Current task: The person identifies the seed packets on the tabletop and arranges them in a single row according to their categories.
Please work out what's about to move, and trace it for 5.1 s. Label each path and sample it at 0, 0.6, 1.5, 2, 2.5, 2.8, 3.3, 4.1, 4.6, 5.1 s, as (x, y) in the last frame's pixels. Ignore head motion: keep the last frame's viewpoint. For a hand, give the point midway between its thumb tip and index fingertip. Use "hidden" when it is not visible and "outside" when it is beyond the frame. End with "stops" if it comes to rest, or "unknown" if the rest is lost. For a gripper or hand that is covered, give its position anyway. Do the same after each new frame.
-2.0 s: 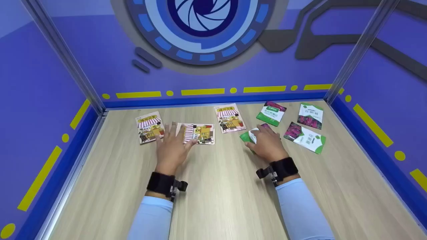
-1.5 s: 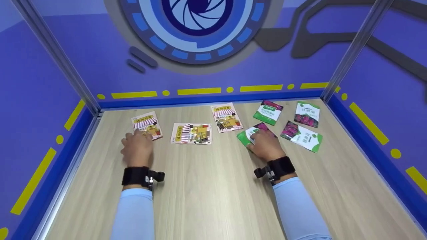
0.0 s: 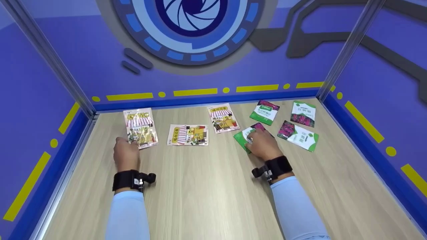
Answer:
pink sunflower seed packet: (141, 128) (153, 109) (192, 103) (203, 107) (203, 106) (203, 106) (203, 106) (204, 106) (203, 107) (188, 106)
left hand: (134, 145) (152, 132) (186, 127) (194, 130) (195, 129) (195, 129) (195, 129) (195, 130) (193, 130) (179, 127)
right hand: (249, 143) (244, 136) (221, 122) (221, 128) (222, 129) (223, 128) (223, 129) (223, 129) (223, 130) (233, 133)

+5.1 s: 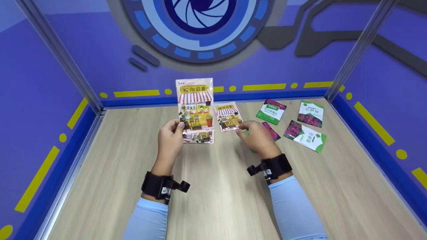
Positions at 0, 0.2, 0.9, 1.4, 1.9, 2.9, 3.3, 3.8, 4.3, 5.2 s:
pink sunflower seed packet: (195, 105) (184, 106) (164, 127) (155, 134) (154, 134) (137, 135) stops
pink sunflower seed packet: (194, 135) (194, 135) (194, 135) (194, 135) (194, 135) (194, 135) (194, 135) (194, 135) (195, 132) (185, 137)
left hand: (186, 125) (177, 125) (157, 142) (144, 144) (168, 145) (149, 147) (148, 146) (155, 141) (191, 142) (187, 146)
right hand: (239, 132) (247, 136) (256, 143) stops

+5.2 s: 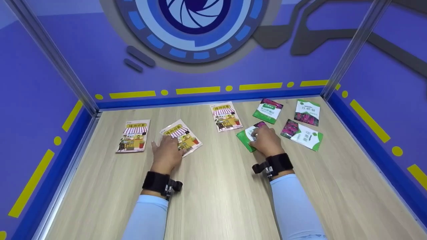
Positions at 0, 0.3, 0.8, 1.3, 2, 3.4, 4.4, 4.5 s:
pink sunflower seed packet: (181, 138) (177, 135) (171, 135) (162, 134) stops
pink sunflower seed packet: (226, 117) (226, 117) (226, 117) (226, 117) (226, 117) (226, 117) (208, 125) (208, 125)
left hand: (184, 147) (178, 148) (184, 147) (172, 146) (169, 144) (172, 147) stops
right hand: (254, 143) (253, 143) (254, 142) (253, 143) (253, 143) (241, 138) (207, 146) (207, 144)

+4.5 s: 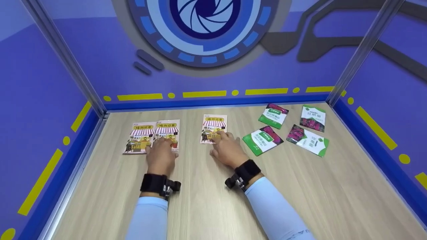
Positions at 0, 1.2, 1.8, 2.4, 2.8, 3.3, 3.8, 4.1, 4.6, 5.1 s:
pink sunflower seed packet: (214, 129) (194, 133) stops
green and magenta seed packet: (263, 140) (263, 140) (263, 140) (263, 140) (263, 140) (262, 139) (253, 135) (243, 134) (228, 134) (226, 134)
left hand: (178, 150) (178, 150) (179, 150) (178, 150) (181, 150) (191, 153) (192, 152) stops
right hand: (213, 147) (202, 154) (200, 155) (201, 156) (213, 147) (256, 144) (252, 146) (244, 146) (230, 149) (229, 149)

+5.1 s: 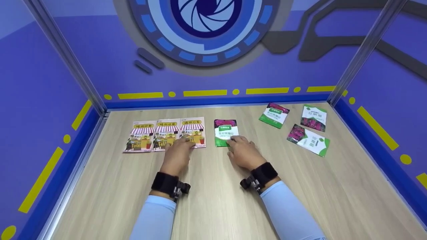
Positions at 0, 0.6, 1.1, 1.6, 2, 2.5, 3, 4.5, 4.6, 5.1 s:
green and magenta seed packet: (226, 133) (218, 133) stops
green and magenta seed packet: (274, 115) (274, 115) (274, 115) (274, 115) (274, 115) (274, 115) (274, 115) (241, 131) stops
right hand: (229, 149) (221, 152) (221, 152) (220, 152) (228, 146) (259, 137) (267, 134) (246, 142) stops

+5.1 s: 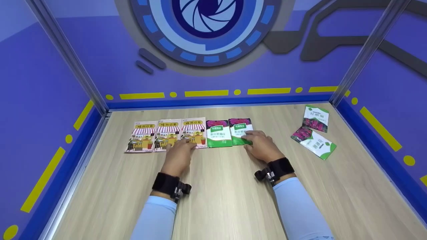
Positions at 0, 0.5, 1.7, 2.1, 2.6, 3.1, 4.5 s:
white seed packet with magenta flowers: (314, 143) (314, 143) (311, 142) (300, 135) (296, 135) (290, 133) (264, 130)
right hand: (245, 143) (245, 144) (284, 140) (275, 141) (293, 137) (293, 141) (267, 139)

